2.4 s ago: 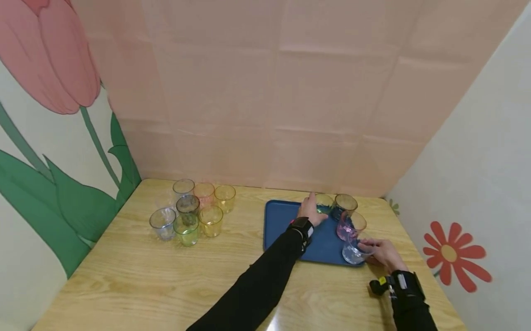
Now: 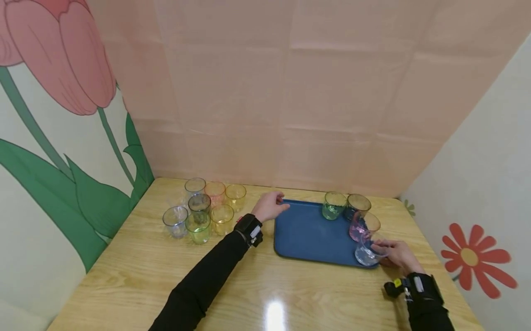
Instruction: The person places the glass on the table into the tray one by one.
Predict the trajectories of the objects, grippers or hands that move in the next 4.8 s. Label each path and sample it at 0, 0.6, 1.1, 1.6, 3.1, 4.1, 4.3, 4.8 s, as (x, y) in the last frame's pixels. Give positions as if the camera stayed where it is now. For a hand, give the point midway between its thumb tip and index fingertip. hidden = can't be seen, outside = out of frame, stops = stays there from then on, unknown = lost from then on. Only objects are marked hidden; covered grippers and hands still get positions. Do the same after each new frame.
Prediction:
yellow glass: (236, 198) (236, 198) (236, 198) (238, 198) (280, 199) (307, 211) (312, 210) (323, 219)
left hand: (301, 200) (272, 185) (254, 195) (250, 198) (297, 194) (327, 210) (331, 212) (342, 220)

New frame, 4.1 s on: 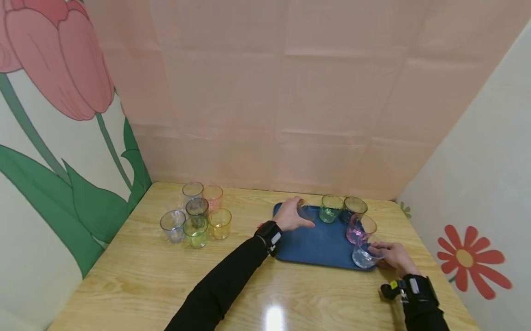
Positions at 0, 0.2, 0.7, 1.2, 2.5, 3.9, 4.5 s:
yellow glass: (304, 213) (309, 213) (320, 222) (326, 225) (335, 225) stops
left hand: (324, 213) (328, 215) (339, 222) (342, 224) (348, 224) (348, 223) (342, 218)

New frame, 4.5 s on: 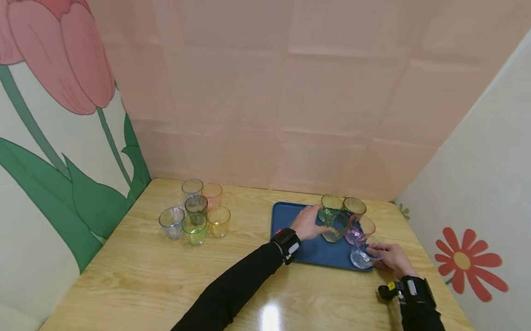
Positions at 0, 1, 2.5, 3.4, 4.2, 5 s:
yellow glass: (219, 222) (219, 222) (220, 222) (243, 208) (280, 215) (316, 229)
left hand: (340, 218) (291, 215) (237, 215) (259, 205) (298, 213) (336, 232)

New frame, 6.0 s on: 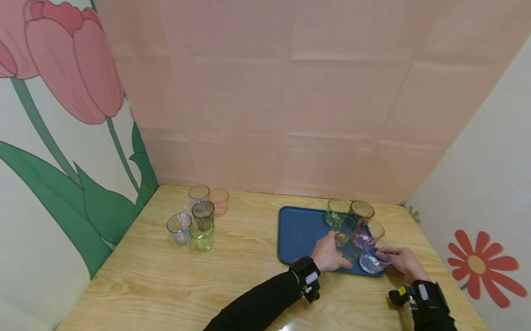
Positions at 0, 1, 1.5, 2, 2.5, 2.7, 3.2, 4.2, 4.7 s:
left hand: (361, 251) (365, 255) (363, 257) (347, 251) (331, 240) (321, 234) (301, 221) (250, 200) (239, 198)

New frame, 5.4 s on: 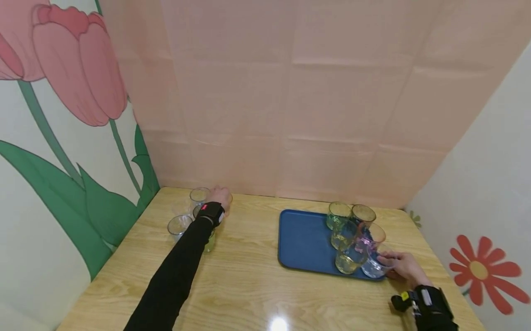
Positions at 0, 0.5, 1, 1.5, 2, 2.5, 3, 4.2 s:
pink glass: (226, 200) (235, 191) (254, 186) (271, 194) (287, 200) (297, 202) (305, 205) (313, 211)
left hand: (240, 206) (254, 196) (269, 187) (289, 191) (305, 193) (315, 196) (322, 202) (326, 209)

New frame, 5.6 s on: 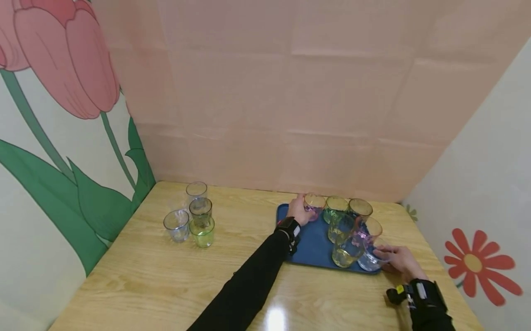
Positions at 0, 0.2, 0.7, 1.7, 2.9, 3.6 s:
left hand: (324, 203) (325, 204) (325, 205) (317, 207) (264, 201) (232, 209)

